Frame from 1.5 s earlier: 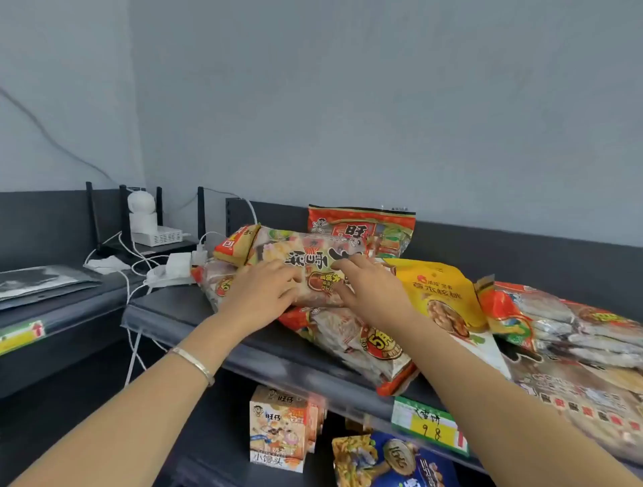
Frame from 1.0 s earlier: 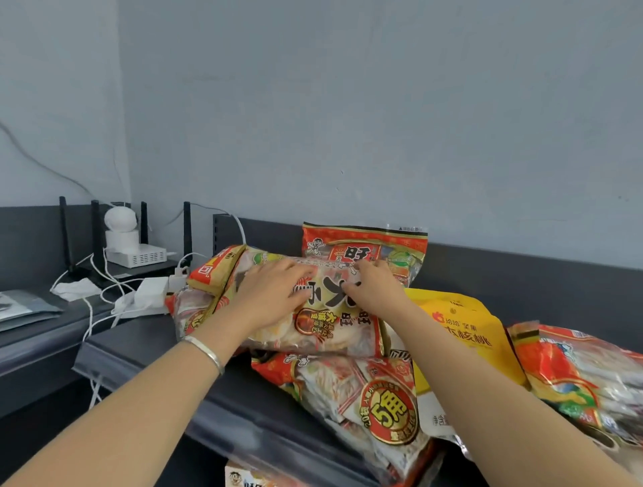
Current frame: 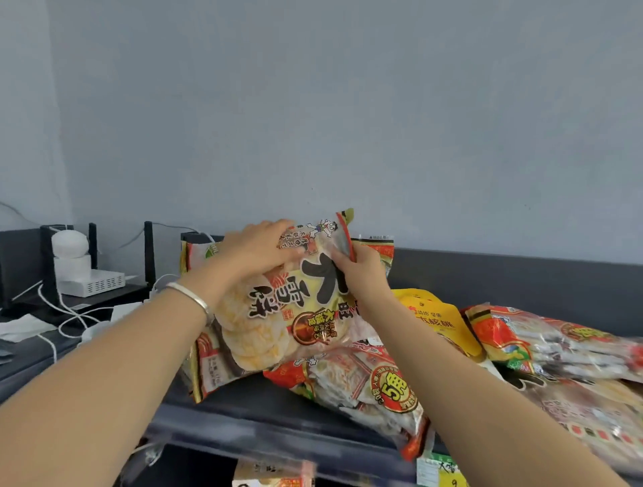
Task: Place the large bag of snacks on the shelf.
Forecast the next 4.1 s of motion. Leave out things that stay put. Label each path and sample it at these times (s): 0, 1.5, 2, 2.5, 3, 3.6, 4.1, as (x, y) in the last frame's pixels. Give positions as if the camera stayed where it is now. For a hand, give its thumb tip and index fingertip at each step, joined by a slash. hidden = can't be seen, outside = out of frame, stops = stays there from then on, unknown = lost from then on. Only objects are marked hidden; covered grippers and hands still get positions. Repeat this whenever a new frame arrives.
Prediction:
large white Want Want rice cracker bag: (279, 301) outside (639, 262) outside outside outside outside
left hand: (309, 248)/(293, 217) outside/(614, 192) (620, 246)/(562, 228) (613, 284)/(564, 270) outside outside (624, 256)/(607, 231)
right hand: (333, 247)/(333, 261) outside outside outside outside outside outside

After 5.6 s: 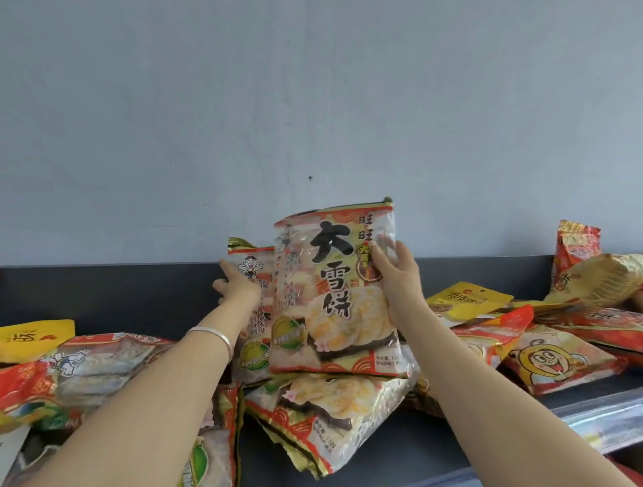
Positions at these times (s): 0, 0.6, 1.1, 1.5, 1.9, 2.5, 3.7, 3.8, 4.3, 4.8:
large white Want Want rice cracker bag: (337, 291) (287, 300) (281, 300) (289, 290) stops
yellow thin-shell walnut pouch: (35, 336) (35, 336) (35, 336) (35, 336) (35, 336) (35, 336) outside outside outside outside
left hand: (251, 274)/(218, 263) (253, 271)/(229, 261) (238, 282)/(216, 275) (161, 328)/(163, 331) outside outside outside outside outside outside
right hand: (372, 246)/(377, 239) (299, 281)/(330, 255) (315, 285)/(322, 274) (208, 325)/(203, 316) (6, 360)/(9, 345) outside outside outside outside outside

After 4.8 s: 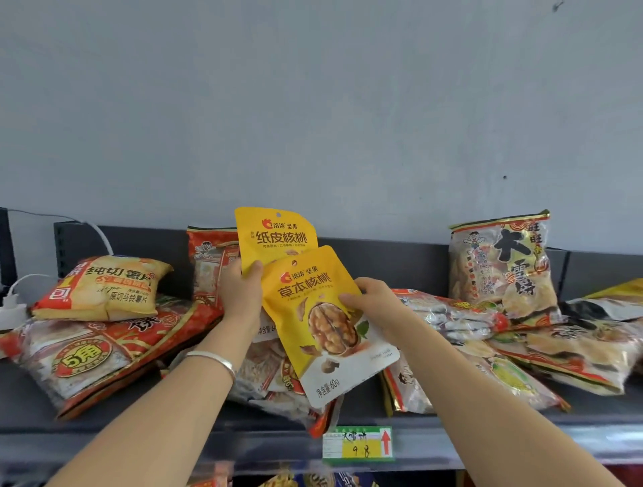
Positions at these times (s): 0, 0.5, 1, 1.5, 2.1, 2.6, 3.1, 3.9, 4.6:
yellow herbal walnut pouch: (327, 324) (574, 301) outside outside outside outside outside hidden hidden
yellow thin-shell walnut pouch: (273, 251) (516, 216) outside outside outside outside outside outside outside
left hand: (260, 259)/(268, 259) (484, 224)/(498, 232) outside outside outside outside outside outside outside
right hand: (338, 295)/(339, 298) (590, 276)/(577, 268) outside outside outside outside outside outside outside

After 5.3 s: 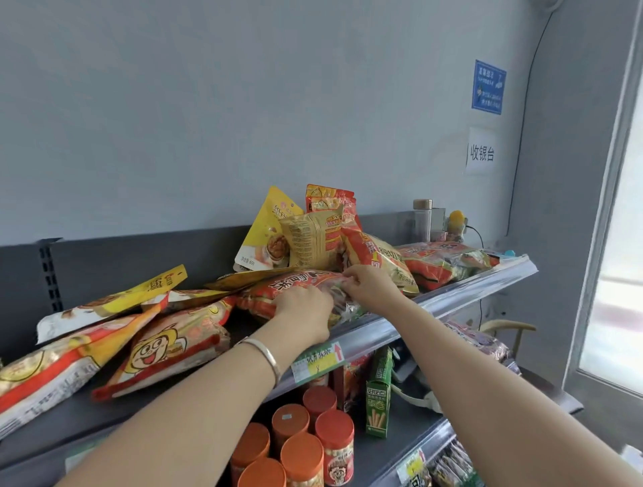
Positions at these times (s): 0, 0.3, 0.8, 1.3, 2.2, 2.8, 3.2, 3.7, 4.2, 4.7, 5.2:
red Want Want rice cracker bag: (296, 296) (328, 293) (319, 289) (382, 257) outside hidden hidden hidden hidden hidden hidden
left hand: (319, 320)/(318, 296) (308, 281)/(312, 280) (304, 254)/(313, 267) (349, 246)/(332, 222) outside unknown
right hand: (342, 281)/(343, 273) (363, 277)/(370, 312) (330, 283)/(314, 284) (402, 257)/(394, 252) outside unknown

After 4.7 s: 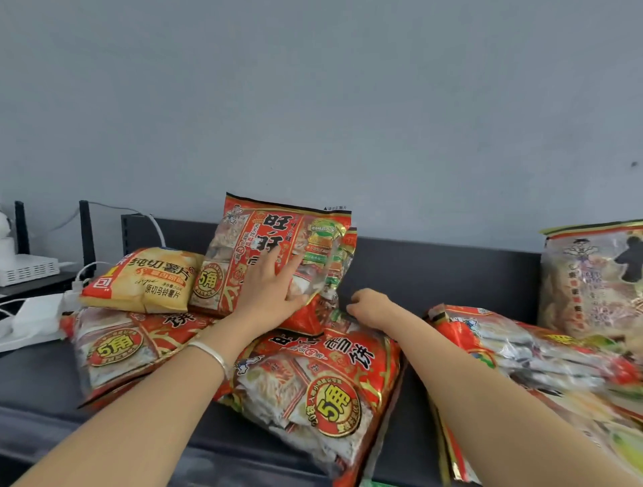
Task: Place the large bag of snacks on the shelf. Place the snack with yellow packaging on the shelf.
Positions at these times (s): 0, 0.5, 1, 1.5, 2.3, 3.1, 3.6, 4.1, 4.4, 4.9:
red Want Want rice cracker bag: (271, 261) (269, 260) (277, 265) (277, 272) (292, 228) stops
red Want Want rice cracker bag: (316, 392) (319, 389) (406, 333) (451, 317) (396, 298) (270, 315) (277, 325) (282, 321) (288, 322) (288, 322)
yellow potato chip bag: (144, 280) (144, 280) (144, 280) (144, 280) (144, 280) (144, 280) (144, 280) (144, 280) (144, 280) (167, 280)
left hand: (308, 290)/(299, 245) (305, 311)/(307, 268) (312, 300)/(297, 258) (328, 293)/(301, 266) (345, 277)/(275, 271) (239, 278)/(224, 243) (279, 381)/(273, 301) (259, 360)/(269, 304) (184, 340)/(196, 308) (109, 289)/(106, 263)
right hand: (348, 301)/(354, 305) (346, 297)/(352, 303) (413, 231)/(406, 237) (455, 188)/(447, 198) (463, 202)/(450, 221) (308, 280)/(325, 281) (326, 287)/(341, 303) (287, 304)/(297, 286) (209, 325)/(214, 314) (146, 292)/(170, 265)

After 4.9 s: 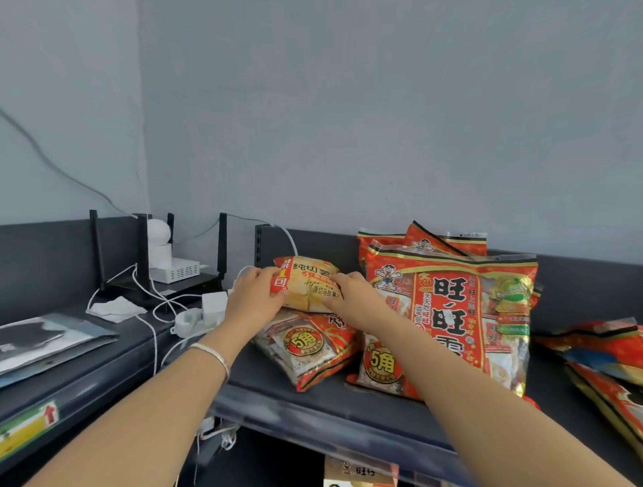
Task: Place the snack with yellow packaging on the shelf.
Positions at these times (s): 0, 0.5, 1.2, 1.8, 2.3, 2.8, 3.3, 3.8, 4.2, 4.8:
yellow potato chip bag: (306, 284) (306, 285) (306, 257) (464, 236) outside outside outside outside outside outside
left hand: (286, 289)/(278, 267) (298, 267)/(290, 274) (276, 241)/(282, 246) (439, 229)/(425, 214) outside outside outside outside outside outside
right hand: (321, 294)/(330, 271) (316, 272)/(332, 271) (291, 250)/(322, 241) (465, 234)/(508, 212) outside outside unknown

